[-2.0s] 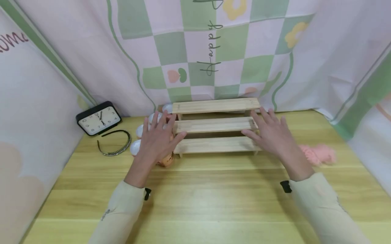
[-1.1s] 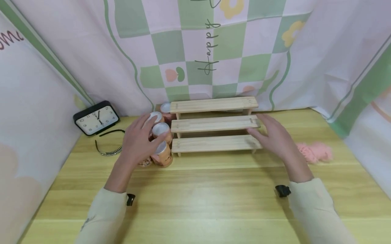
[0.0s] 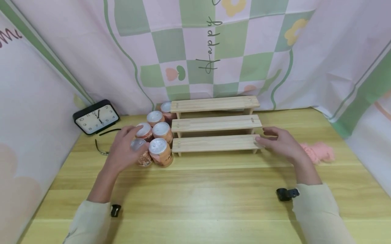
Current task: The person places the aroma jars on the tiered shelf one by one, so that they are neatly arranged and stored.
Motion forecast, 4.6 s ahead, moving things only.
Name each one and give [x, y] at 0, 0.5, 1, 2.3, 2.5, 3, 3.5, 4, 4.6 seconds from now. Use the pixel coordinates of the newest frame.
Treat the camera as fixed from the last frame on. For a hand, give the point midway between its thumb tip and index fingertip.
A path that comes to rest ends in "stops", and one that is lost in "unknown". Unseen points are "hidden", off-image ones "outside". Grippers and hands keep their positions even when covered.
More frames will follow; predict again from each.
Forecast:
peach aroma jar with white lid: [141, 152] [141, 152] [141, 151] [140, 151] [137, 147] [135, 138] [142, 131] [160, 124] [171, 120]
left hand: [153, 134] [152, 137] [150, 141] [146, 146] [143, 142] [139, 131] [147, 122] [163, 117] [178, 111]
right hand: [267, 133] [266, 138] [268, 140] stops

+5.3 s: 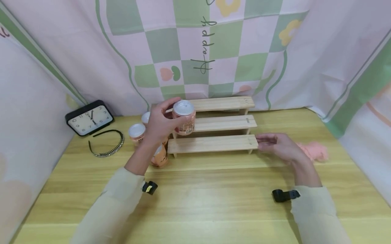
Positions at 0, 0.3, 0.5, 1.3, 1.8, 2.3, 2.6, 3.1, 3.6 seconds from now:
peach aroma jar with white lid: [184, 117] [194, 114] [197, 112] [212, 100] [220, 97] [231, 94] [237, 93] [239, 89] [237, 89]
left hand: [194, 107] [204, 104] [207, 101] [223, 90] [231, 85] [242, 83] [248, 80] [250, 76] [249, 77]

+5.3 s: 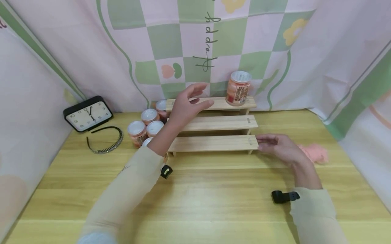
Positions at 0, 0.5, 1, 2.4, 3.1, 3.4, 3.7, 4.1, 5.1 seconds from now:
orange aroma jar with white lid: [150, 146] [150, 146] [150, 146] [150, 146] [158, 151] [158, 151] [159, 152] [159, 151] [166, 138]
left hand: [218, 92] [199, 104] [185, 115] [162, 136] [164, 144] [163, 146] [163, 147] [163, 144] [166, 128]

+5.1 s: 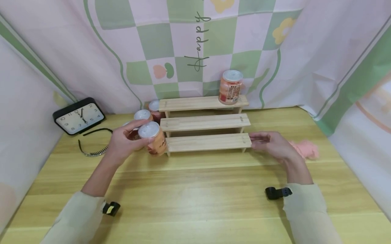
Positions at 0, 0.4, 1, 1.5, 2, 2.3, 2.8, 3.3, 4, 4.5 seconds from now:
orange aroma jar with white lid: [153, 139] [156, 131] [162, 121] [166, 109] [171, 102] [172, 99] [173, 95] [172, 92] stops
left hand: [159, 129] [164, 121] [169, 110] [173, 99] [178, 91] [180, 87] [182, 84] [181, 81] [182, 80] [175, 81]

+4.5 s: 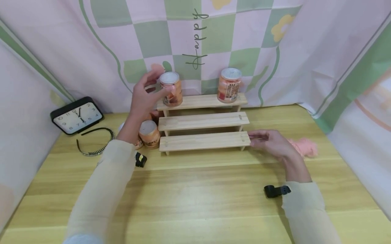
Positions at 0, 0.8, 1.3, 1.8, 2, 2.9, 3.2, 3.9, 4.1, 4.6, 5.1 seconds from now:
peach aroma jar with white lid: [133, 139] [133, 139] [133, 139] [133, 139] [133, 139] [131, 137] [130, 136] [130, 128] [130, 126] [144, 122] [168, 123]
left hand: [173, 79] [154, 97] [146, 108] [138, 117] [137, 120] [138, 128] [136, 127] [132, 117] [132, 114] [140, 110] [163, 109]

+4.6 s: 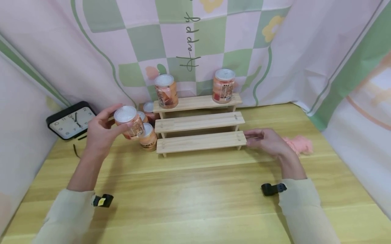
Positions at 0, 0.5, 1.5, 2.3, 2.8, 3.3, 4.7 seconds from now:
peach aroma jar with white lid: [129, 123] [151, 121] [183, 115] [205, 112] [214, 111] [221, 110] [226, 110]
left hand: [136, 113] [159, 111] [192, 106] [215, 103] [225, 101] [231, 101] [233, 101]

